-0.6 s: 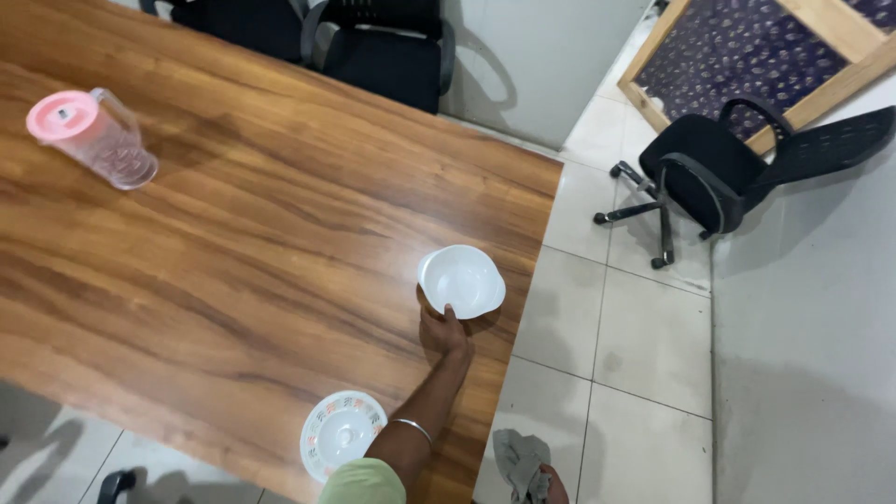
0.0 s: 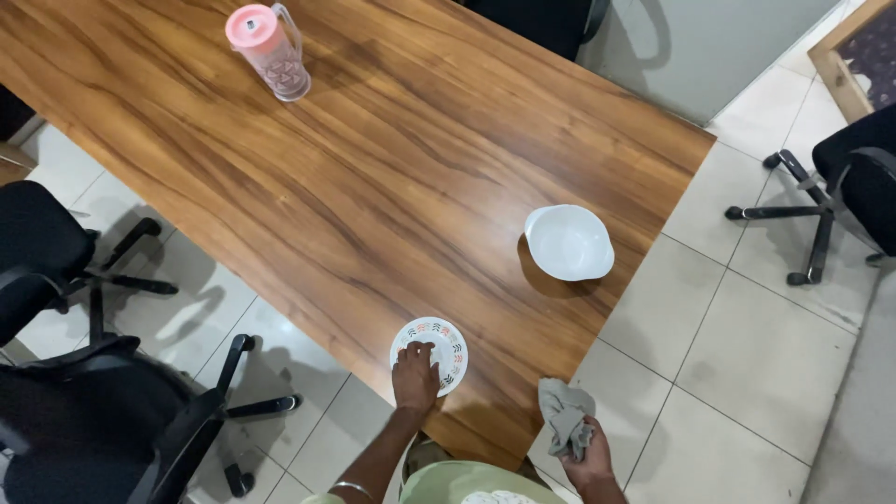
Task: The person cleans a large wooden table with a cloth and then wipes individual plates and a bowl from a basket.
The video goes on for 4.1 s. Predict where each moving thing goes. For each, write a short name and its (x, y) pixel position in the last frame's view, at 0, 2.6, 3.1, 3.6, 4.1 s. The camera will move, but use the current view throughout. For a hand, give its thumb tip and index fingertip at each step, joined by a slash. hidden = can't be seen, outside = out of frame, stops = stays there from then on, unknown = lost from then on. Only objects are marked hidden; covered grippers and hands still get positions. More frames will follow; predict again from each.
white patterned lid: (428, 356) (582, 267) (582, 267) (582, 267) hidden
grey cloth: (566, 416) (571, 446) (568, 482) outside outside
left hand: (436, 366)/(432, 345) (517, 466)/(527, 459) (557, 478)/(555, 449) outside outside
right hand: (586, 416)/(576, 408) (591, 453)/(569, 439) (587, 477)/(568, 464) outside outside

